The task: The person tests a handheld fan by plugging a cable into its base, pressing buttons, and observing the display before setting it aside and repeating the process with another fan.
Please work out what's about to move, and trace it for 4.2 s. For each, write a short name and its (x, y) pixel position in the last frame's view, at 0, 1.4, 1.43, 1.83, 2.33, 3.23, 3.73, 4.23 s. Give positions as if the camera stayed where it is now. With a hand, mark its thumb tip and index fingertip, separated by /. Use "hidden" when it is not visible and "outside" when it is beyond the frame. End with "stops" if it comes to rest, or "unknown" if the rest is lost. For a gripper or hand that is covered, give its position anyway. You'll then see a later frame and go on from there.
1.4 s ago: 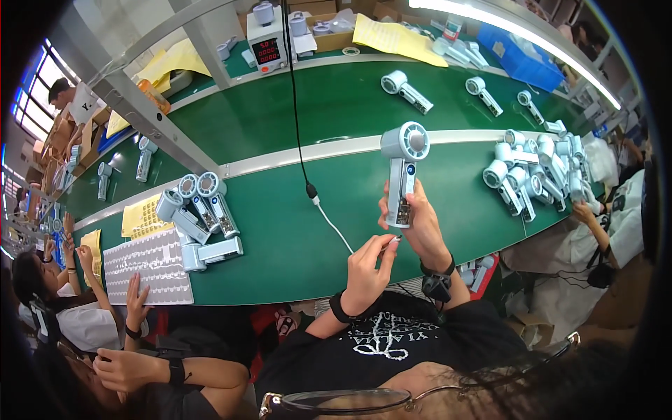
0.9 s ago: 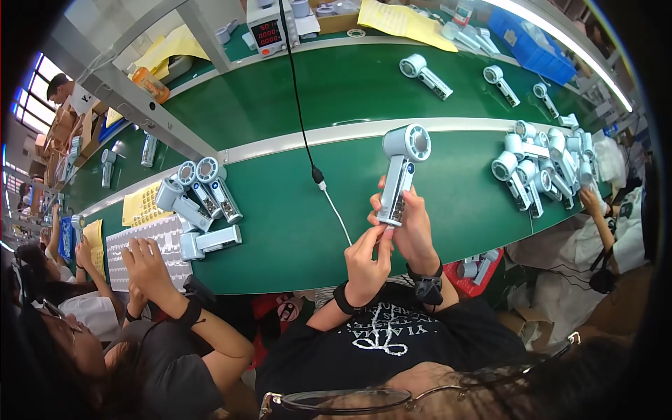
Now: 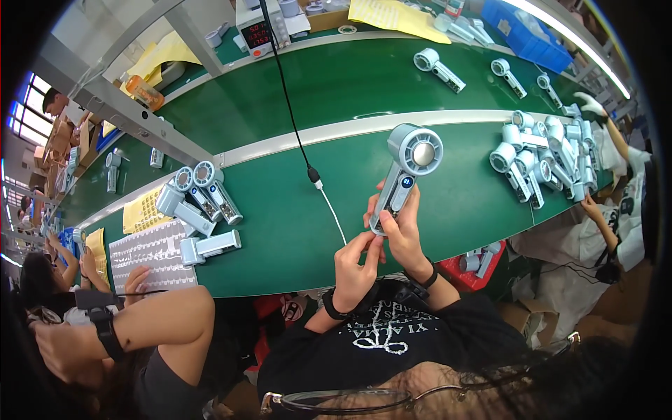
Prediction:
light blue handheld fan: (404, 175) (397, 185) (398, 184) (415, 97) (472, 74) stops
light blue handheld fan: (215, 190) (215, 190) (215, 190) (215, 190) (215, 190) (216, 184) (272, 179) (395, 167)
white charging cable: (334, 215) (333, 216) (334, 215) (333, 214) (317, 226) (285, 245) (294, 230) (339, 210)
left hand: (379, 238)/(381, 238) (376, 241)/(375, 241) (376, 241)/(375, 240) (367, 241)/(366, 239) (289, 245)/(291, 242) (252, 242)/(248, 245) (282, 246)/(278, 248) (373, 245)/(371, 242)
right hand: (381, 213)/(397, 175) (428, 195)/(424, 158) (427, 195)/(426, 159) (400, 95)/(416, 82) (317, 83)/(313, 59) (233, 209)/(221, 195) (304, 207)/(295, 159) (396, 190)/(381, 166)

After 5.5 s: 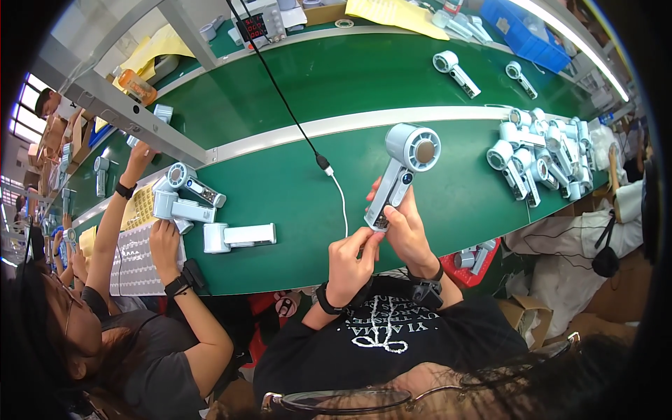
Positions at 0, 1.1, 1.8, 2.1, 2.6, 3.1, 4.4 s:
light blue handheld fan: (402, 173) (401, 176) (395, 170) (407, 55) (440, 65) stops
light blue handheld fan: (237, 236) (237, 236) (237, 236) (237, 236) (237, 236) (237, 236) (385, 175)
white charging cable: (343, 205) (346, 204) (341, 204) (340, 207) (333, 208) (304, 253) (333, 211)
left hand: (379, 234)/(378, 238) (373, 243)/(376, 241) (376, 231)/(373, 229) (364, 242)/(361, 239) (345, 248)/(344, 244) (347, 265)/(344, 260) (375, 236)/(375, 244)
right hand: (383, 209)/(386, 174) (379, 221)/(393, 170) (391, 168)/(392, 149) (396, 54)/(412, 43) (269, 155)/(257, 128) (233, 227)/(199, 192) (389, 192)/(369, 170)

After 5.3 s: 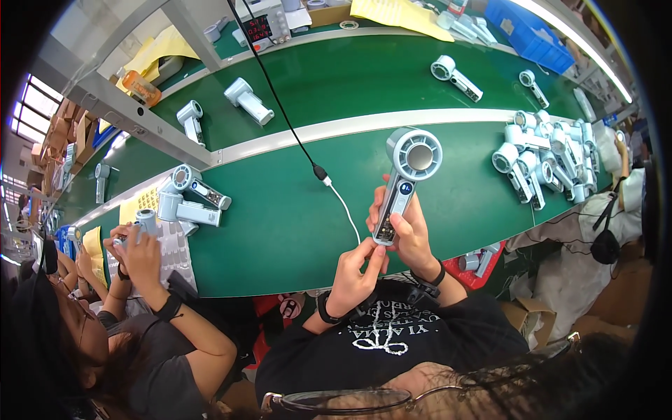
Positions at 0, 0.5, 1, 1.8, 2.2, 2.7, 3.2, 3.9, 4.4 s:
light blue handheld fan: (403, 184) (400, 184) (395, 174) (469, 66) stops
light blue handheld fan: (248, 100) (248, 100) (248, 100) (248, 100) (291, 84) (367, 171) (379, 174) (382, 178) (386, 179)
white charging cable: (346, 211) (346, 211) (343, 207) (333, 204) (332, 204) (342, 206) stops
left hand: (382, 248)/(384, 253) (384, 249)/(389, 252) (378, 238)/(380, 249) (353, 237)/(361, 242) (347, 234)/(357, 236) (383, 238)/(386, 247) (381, 242)/(382, 253) (378, 243)/(384, 247) (381, 244)/(385, 245)
right hand: (392, 214)/(386, 175) (390, 212)/(385, 177) (384, 203)/(387, 164) (322, 86)/(331, 54) (343, 88)/(329, 89) (384, 189)/(369, 162) (386, 198)/(377, 163) (373, 212)/(375, 167) (376, 214)/(377, 167)

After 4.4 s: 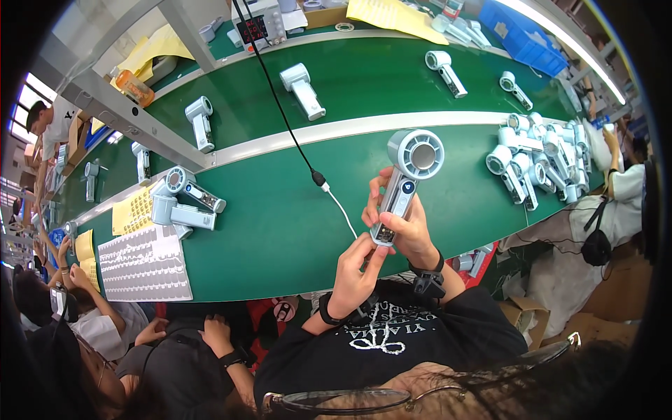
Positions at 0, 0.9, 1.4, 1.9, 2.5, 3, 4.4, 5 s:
light blue handheld fan: (404, 184) (324, 172) (358, 180) (417, 192) (411, 192) (410, 187) (342, 180) (409, 192)
light blue handheld fan: (301, 89) (328, 82) (383, 185) (376, 171) stops
light blue handheld fan: (201, 121) (201, 121) (201, 121) (201, 121) (201, 121) (201, 121) (370, 104) (402, 155)
white charging cable: (343, 211) (346, 230) (333, 196) (341, 214) (342, 217) (340, 215) (326, 192) (338, 209)
left hand: (386, 247)/(388, 248) (326, 231)/(334, 239) (348, 241)/(354, 244) (377, 244)/(377, 248) (380, 248)/(381, 258) (377, 248)/(380, 247) (340, 244)/(341, 241) (372, 252)/(373, 248)
right hand: (382, 217)/(381, 170) (335, 109)/(326, 89) (383, 191)/(373, 165) (400, 215)/(396, 160) (399, 218)/(393, 172) (400, 215)/(398, 171) (378, 138)/(372, 124) (398, 218)/(408, 161)

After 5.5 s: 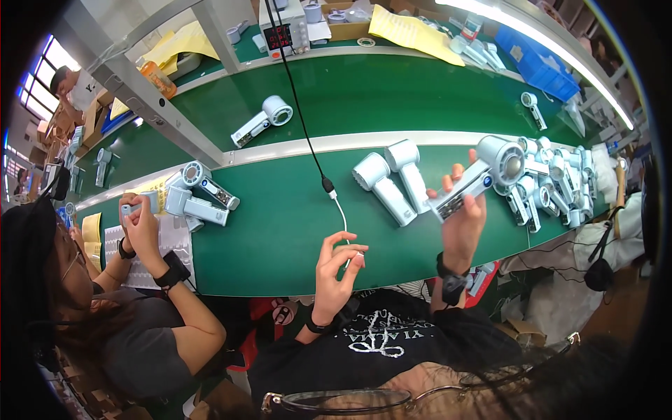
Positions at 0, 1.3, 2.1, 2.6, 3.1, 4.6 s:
light blue handheld fan: (480, 177) (455, 182) (448, 182) (437, 186) (421, 191) (373, 201)
light blue handheld fan: (262, 120) (262, 120) (262, 120) (262, 120) (262, 120) (345, 149)
white charging cable: (343, 218) (343, 216) (342, 216) (348, 223) (350, 216) (329, 218)
left hand: (362, 256)/(362, 260) (372, 254)/(376, 255) (373, 252)/(376, 254) (398, 250)/(400, 258) (388, 245)/(390, 253) (346, 262)/(349, 262)
right hand: (454, 200)/(459, 156) (446, 197)/(463, 170) (442, 201)/(455, 168) (432, 204)/(429, 178) (406, 212)/(414, 184) (402, 208)/(360, 141)

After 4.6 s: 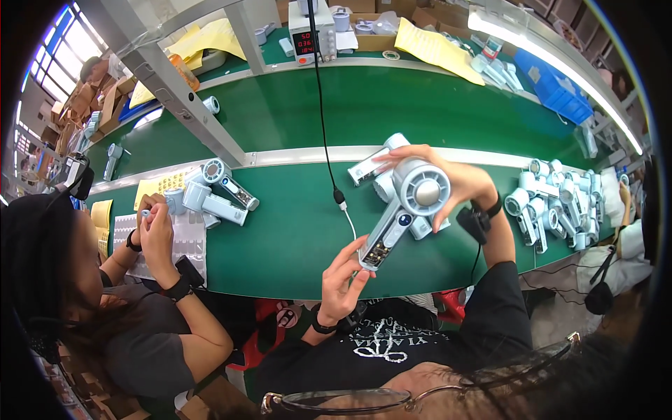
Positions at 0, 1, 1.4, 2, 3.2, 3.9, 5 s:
light blue handheld fan: (402, 213) (453, 119) stops
light blue handheld fan: (378, 161) (382, 159) (399, 147) (415, 203) (424, 203) (424, 212) (486, 115)
left hand: (364, 270)/(367, 270) (334, 247)/(343, 244) (349, 241)/(356, 239) (387, 248)/(387, 252) (381, 256)/(382, 259) (382, 258)/(383, 260) (359, 251)/(356, 260)
right hand: (425, 222)/(393, 155) (431, 120)/(444, 92) (414, 141)/(412, 116) (451, 166)/(433, 160) (408, 231)/(455, 170) (413, 240)/(465, 178) (467, 121)/(481, 101)

